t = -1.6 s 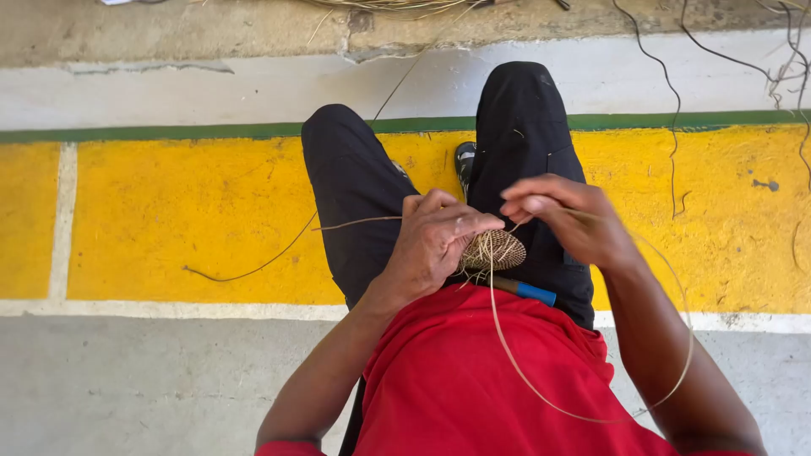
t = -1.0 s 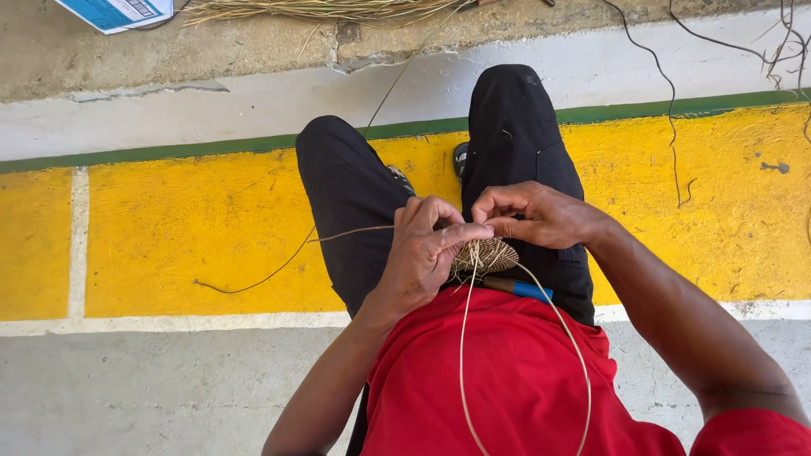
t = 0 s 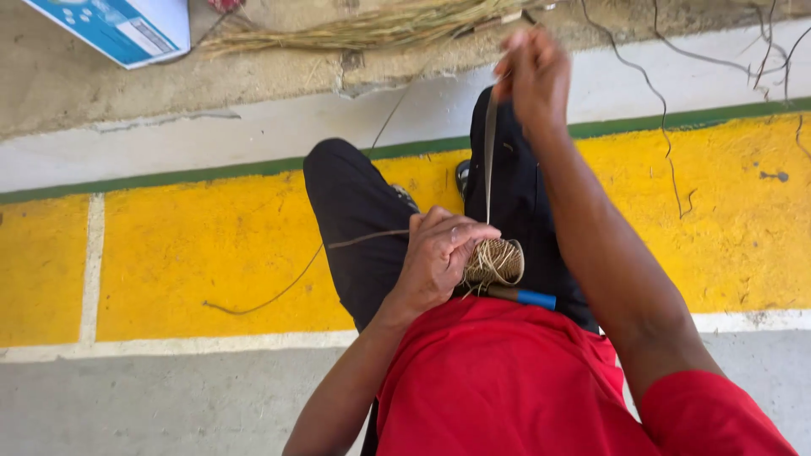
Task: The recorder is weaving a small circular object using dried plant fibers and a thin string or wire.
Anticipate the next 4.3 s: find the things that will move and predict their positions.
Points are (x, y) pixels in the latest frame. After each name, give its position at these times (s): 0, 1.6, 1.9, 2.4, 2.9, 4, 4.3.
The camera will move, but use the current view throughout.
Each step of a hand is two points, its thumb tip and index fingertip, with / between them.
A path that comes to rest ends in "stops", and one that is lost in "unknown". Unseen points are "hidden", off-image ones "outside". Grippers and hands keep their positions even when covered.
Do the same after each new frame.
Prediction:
small round woven fiber disc: (489, 261) (477, 245) (478, 241) (479, 243) (478, 245) (485, 264) (476, 287)
long pale weaving strand: (489, 165) hidden (480, 92) (471, 100) (482, 91) (498, 122) (572, 400)
left hand: (473, 242)/(493, 235) (464, 209)/(475, 207) (465, 210)/(477, 204) (464, 212)/(478, 204) (464, 222)/(480, 205) (466, 253)/(476, 226) (470, 285)/(464, 278)

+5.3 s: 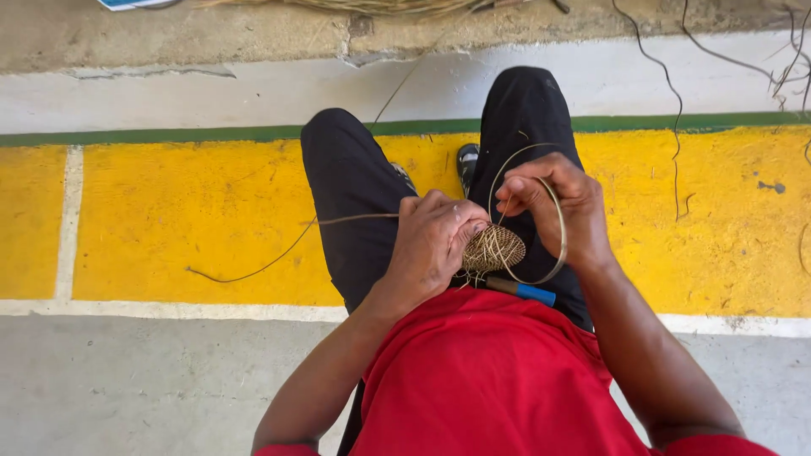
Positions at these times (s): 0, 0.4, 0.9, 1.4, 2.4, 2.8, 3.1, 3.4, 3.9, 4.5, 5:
small round woven fiber disc: (489, 248) (492, 252) (499, 254) (497, 247) (492, 249) (492, 245) (490, 242) (489, 242) (488, 244) (498, 257) (498, 265)
long pale weaving strand: (561, 241) (537, 310) (508, 178) (526, 248) (591, 175) (491, 125) (538, 69) (546, 92) (558, 131) (623, 437) (560, 244)
left hand: (485, 226)/(488, 224) (472, 234)/(501, 219) (484, 234)/(510, 227) (484, 235)/(509, 229) (486, 215)/(499, 213) (484, 212)/(499, 206) (479, 210)/(497, 198) (478, 214)/(499, 202) (476, 220)/(498, 203) (470, 248)/(501, 229) (475, 261)/(507, 240)
right hand: (513, 183)/(510, 184) (515, 232)/(514, 223) (525, 84)/(517, 92) (528, 182)/(518, 182) outside (558, 200)/(579, 170) (512, 218)/(519, 215) (507, 219)/(515, 215) (499, 222)/(506, 217) (504, 230)/(488, 217) (556, 85)/(549, 96)

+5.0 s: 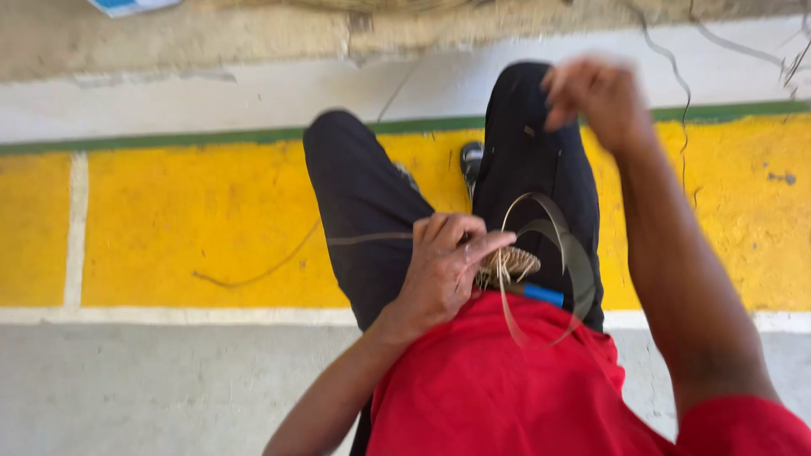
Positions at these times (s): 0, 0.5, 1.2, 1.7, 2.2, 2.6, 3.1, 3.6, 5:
small round woven fiber disc: (502, 262) (510, 255) (512, 254) (510, 241) (502, 247) (487, 238) (490, 237) stops
long pale weaving strand: (564, 241) (517, 175) (529, 205) (546, 193) (566, 178) (540, 66) (558, 90) (743, 200) (706, 206)
left hand: (479, 258)/(512, 237) (493, 244)/(518, 231) (492, 242)/(515, 233) (493, 219)/(512, 217) (492, 211)/(501, 211) (481, 207)/(497, 202) (472, 208)/(495, 196) (479, 213)/(499, 196) (483, 215)/(498, 202)
right hand: (561, 80)/(553, 91) (540, 87)/(525, 98) (517, 159)/(504, 164) unknown

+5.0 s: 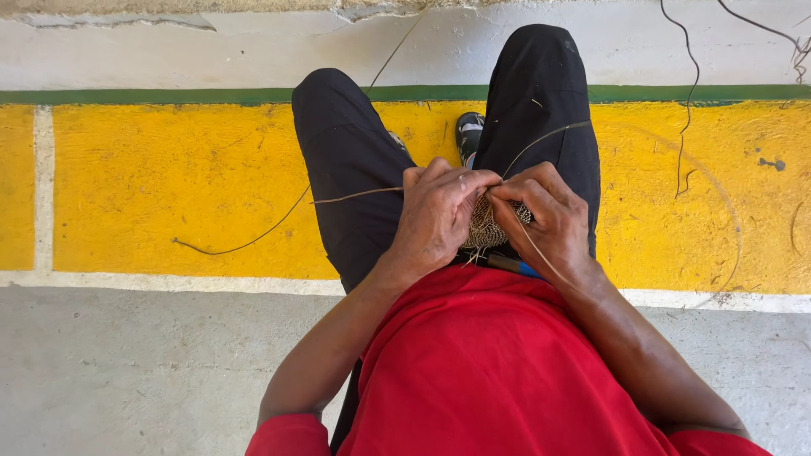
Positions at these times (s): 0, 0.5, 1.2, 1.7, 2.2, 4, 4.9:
small round woven fiber disc: (489, 222) (490, 231) (500, 246) (484, 230) (513, 232) (487, 213) (486, 219)
long pale weaving strand: (716, 184) (597, 123) (516, 375) (507, 281) (517, 111) (567, 135) (744, 174)
left hand: (481, 192)/(497, 178) (467, 217)/(488, 194) (474, 236)/(506, 217) (475, 209)/(489, 198) (494, 216)/(517, 207) (474, 184)/(494, 181) (476, 185)/(498, 175)
right hand: (494, 199)/(499, 193) (510, 209)/(503, 195) (525, 134)/(519, 135) (503, 190)/(488, 176) outside outside (504, 196)/(510, 187)

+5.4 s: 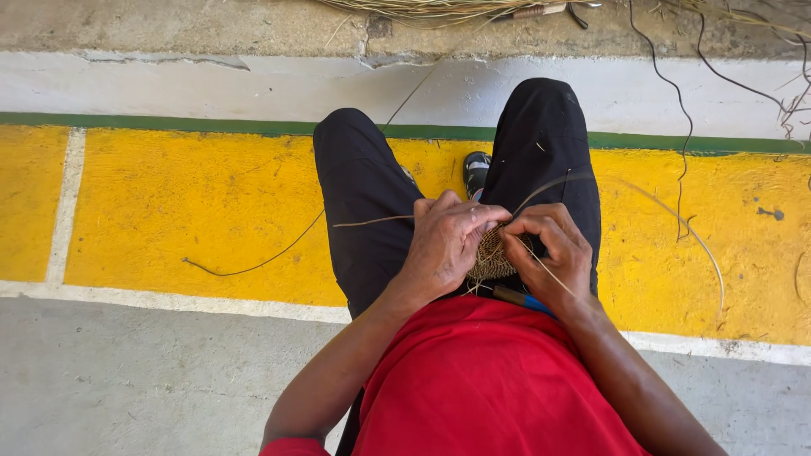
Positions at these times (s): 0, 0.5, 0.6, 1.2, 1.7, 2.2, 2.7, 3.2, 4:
small round woven fiber disc: (492, 252) (496, 279) (494, 285) (502, 272) (506, 255) (511, 254) (522, 244) (512, 242) (502, 243)
long pale weaving strand: (684, 225) (582, 401) (567, 412) (522, 168) (526, 158) (561, 221) (515, 74) (567, 99) (643, 129)
left hand: (485, 225)/(506, 211) (485, 276)/(479, 261) (485, 280)/(478, 269) (492, 260)/(494, 250) (497, 240)/(497, 237) (504, 227)/(507, 224) (510, 219)/(515, 213) (499, 208)/(516, 203) (485, 212)/(503, 203)
right hand: (504, 231)/(511, 225) (503, 265)/(494, 256) (499, 279)/(492, 270) (538, 185)/(522, 185) (555, 59)/(554, 74) (534, 177)/(528, 183) outside outside (525, 227)/(536, 220)

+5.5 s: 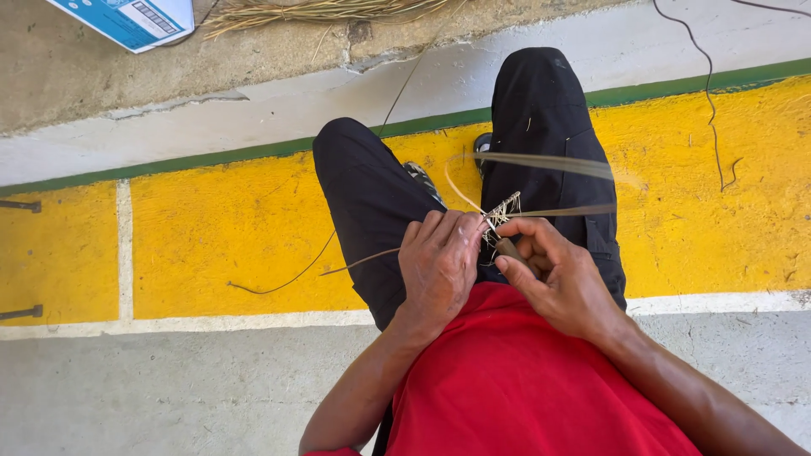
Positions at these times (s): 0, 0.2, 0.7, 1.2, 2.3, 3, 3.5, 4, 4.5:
long pale weaving strand: (583, 166) (590, 150) (599, 128) (585, 195) (639, 135) (563, 196) (583, 182) (579, 192) (578, 165)
awl with blue and brown handle: (517, 260) (522, 266) (527, 264) (525, 272) (527, 233) (523, 261) (531, 262) (528, 261) (523, 249)
left hand: (486, 226)/(479, 221) (482, 222)/(472, 208) (481, 224)/(470, 216) (484, 233)/(474, 226) (484, 261)/(465, 251) (479, 232)/(477, 221) (481, 230)/(477, 216) (477, 237)/(477, 219) (481, 225)/(477, 207)
right hand: (502, 265)/(504, 234) (505, 254)/(492, 218) (504, 270)/(492, 218) (505, 261)/(492, 230) (516, 236)/(512, 198) (516, 251)/(495, 226) (507, 261)/(498, 226) (503, 261)/(495, 229) (510, 250)/(498, 215)

